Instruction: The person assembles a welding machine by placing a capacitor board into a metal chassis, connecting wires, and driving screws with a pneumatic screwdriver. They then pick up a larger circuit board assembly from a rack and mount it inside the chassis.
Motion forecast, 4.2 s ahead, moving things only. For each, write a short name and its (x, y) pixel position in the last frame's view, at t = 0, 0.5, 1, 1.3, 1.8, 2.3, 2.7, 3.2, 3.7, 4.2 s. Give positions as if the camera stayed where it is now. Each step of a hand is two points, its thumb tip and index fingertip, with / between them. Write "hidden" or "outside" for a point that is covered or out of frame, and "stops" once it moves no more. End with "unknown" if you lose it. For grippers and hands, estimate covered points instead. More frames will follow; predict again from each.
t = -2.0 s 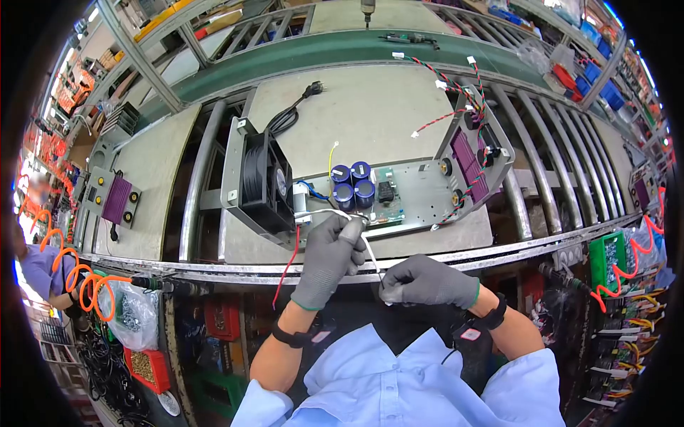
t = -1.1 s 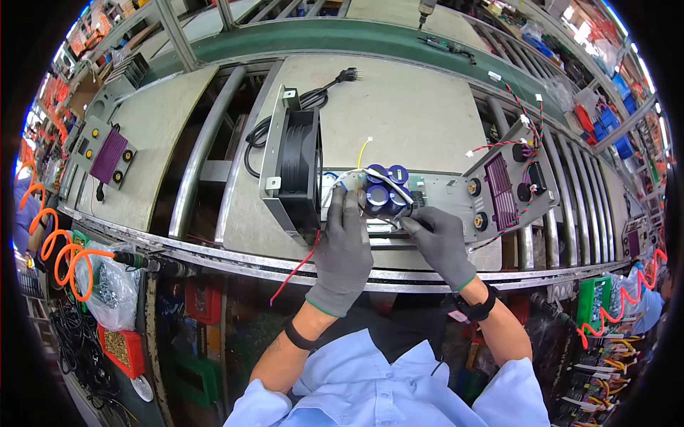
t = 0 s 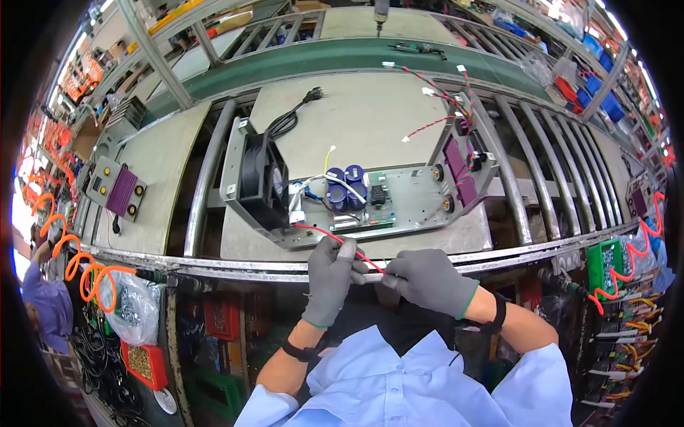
red wire: (340, 241) (346, 207) (345, 211) (348, 218) (351, 212) stops
black cable with white connector: hidden hidden hidden hidden hidden (543, 324) (536, 338) (582, 304) (592, 10) (451, 114)
left hand: (351, 239)/(353, 248) (369, 239)/(367, 209) (371, 242)/(371, 210) (372, 245)/(372, 212) (376, 248)/(374, 233) (367, 249)/(368, 215) (370, 248)/(371, 215) (375, 250)/(378, 217) (375, 250)/(371, 220) (372, 248)/(371, 220)
right hand: (385, 284)/(392, 276) (394, 191)/(395, 189) (392, 192)/(397, 191) (392, 197)/(398, 198) (426, 273)/(429, 267) (547, 333)/(544, 337) (522, 347)/(520, 348) (582, 316)/(583, 306) unknown

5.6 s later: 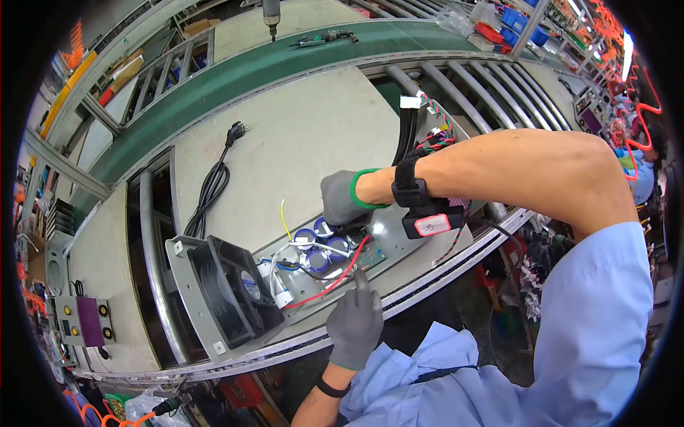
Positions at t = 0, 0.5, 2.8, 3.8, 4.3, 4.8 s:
large green circuit board assembly: hidden hidden (627, 302) (571, 344) (548, 365) (497, 357)
black cable with white connector: (406, 133) (403, 126) (365, 172) stops
left hand: (373, 294)/(359, 271) (372, 298)/(358, 275) (300, 355)/(277, 346) (549, 366)/(533, 327) (497, 382)/outside (482, 401)/(526, 415)
right hand: (343, 220)/(352, 218) (340, 225)/(352, 217) (639, 306)/(630, 306) (618, 358)/(597, 380) (538, 355)/(556, 303) (512, 347)/(490, 340)

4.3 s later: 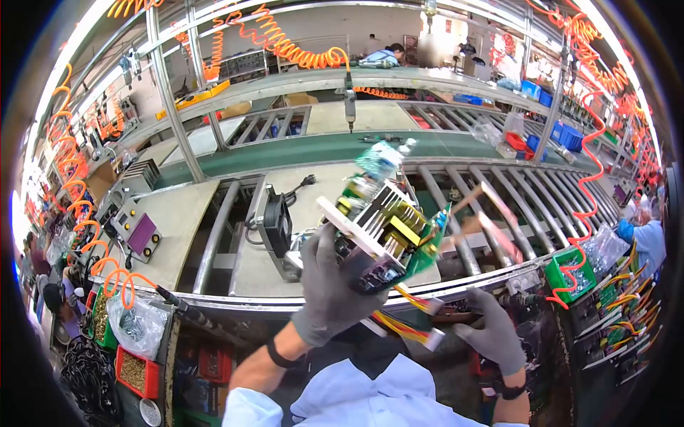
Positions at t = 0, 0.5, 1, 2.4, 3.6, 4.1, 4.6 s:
large green circuit board assembly: (383, 222) (377, 249) (375, 231) (288, 218) (294, 176) (325, 183) (349, 193)
red and black twisted wires: hidden (377, 180) hidden hidden (374, 177) (437, 164) (439, 164)
left hand: (380, 276)/(337, 225) (365, 277)/(371, 248) (314, 279)/(328, 268) (232, 272)/(261, 243) (288, 214)/(274, 201) (269, 204)/(298, 203) (320, 205)/(316, 210)
right hand: (453, 332)/(470, 288) (411, 289)/(396, 281) (418, 280)/(401, 270) (408, 248)/(410, 195) (388, 186)/(390, 184) (419, 164)/(408, 166) (421, 164)/(409, 167)

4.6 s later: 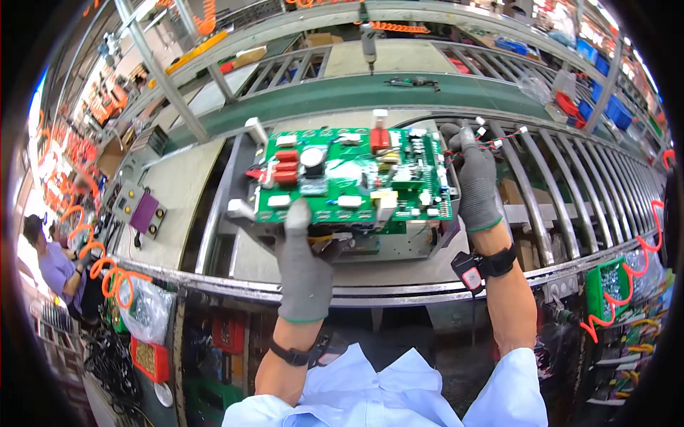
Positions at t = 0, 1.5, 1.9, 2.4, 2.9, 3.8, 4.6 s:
large green circuit board assembly: (347, 176) (362, 190) (372, 193) (358, 180) (353, 185) (341, 194) (347, 199)
red and black twisted wires: (494, 141) (479, 151) (439, 140) stops
left hand: (297, 204)/(302, 198) (332, 204)/(337, 213) (345, 222)/(349, 228) (336, 259)/(327, 245) (316, 251)/(309, 255) (310, 253)/(305, 256) (308, 273)/(302, 275)
right hand: (463, 129)/(444, 131) (471, 133)/(456, 144) (419, 205)/(430, 149) (322, 216)/(308, 149) (322, 209)/(312, 155) (314, 230)/(296, 180) (534, 326)/(535, 325)

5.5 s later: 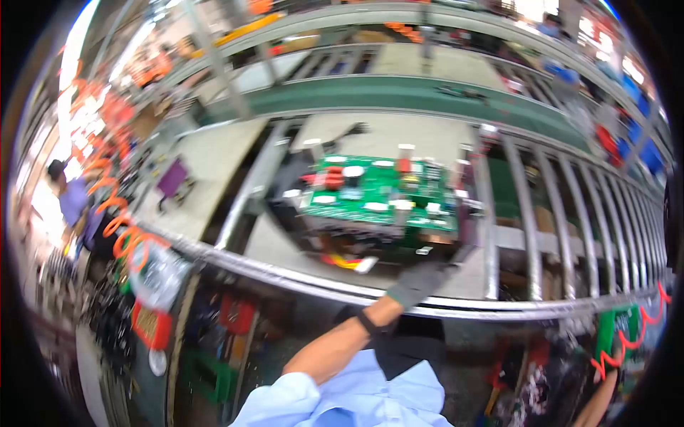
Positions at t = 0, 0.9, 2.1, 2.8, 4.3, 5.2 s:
pneumatic screwdriver with orange hose: hidden (205, 265) (321, 322) (352, 312) (401, 288) (411, 293)
small silver bolt: hidden hidden (458, 289) (415, 290) hidden hidden
left hand: (458, 270)/(446, 268) (202, 267)/(210, 261) (305, 332)/(320, 297) (362, 339)/(359, 317) (416, 306)/(399, 291) (424, 310)/(408, 297)
right hand: (612, 334)/(618, 322) (481, 299)/(483, 285) (460, 294)/(461, 289) (417, 286)/(414, 289) (461, 241)/(475, 229) (456, 251)/(472, 232)

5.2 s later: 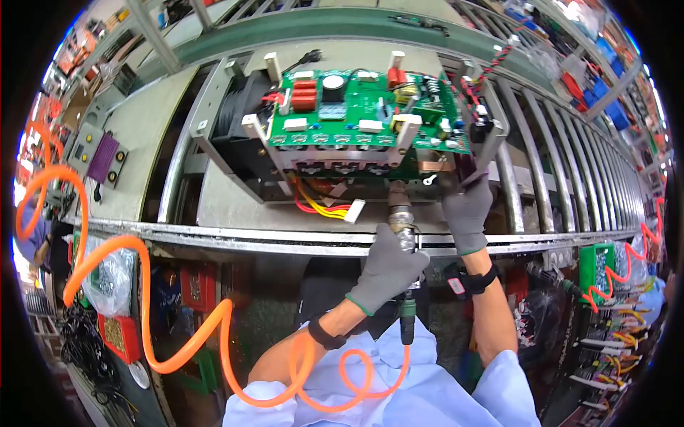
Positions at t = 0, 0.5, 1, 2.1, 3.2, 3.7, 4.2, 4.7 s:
pneumatic screwdriver with orange hose: (403, 235) (392, 234) (382, 256) (394, 244) (426, 234) (416, 235) stops
small silver bolt: hidden (458, 222) (439, 202) hidden hidden hidden hidden hidden
left hand: (419, 253)/(396, 240) (414, 244)/(392, 229) (406, 281)/(390, 262) (420, 263)/(400, 245) (439, 201)/(427, 202) (430, 202)/(412, 219) (426, 200)/(411, 214) (428, 193)/(422, 203)
right hand: (446, 182)/(462, 161) (454, 226)/(456, 218) (448, 202)/(437, 203) (458, 195)/(457, 203) (441, 194)/(454, 180) (440, 198)/(454, 183) (444, 195)/(457, 173) (443, 195)/(458, 174)

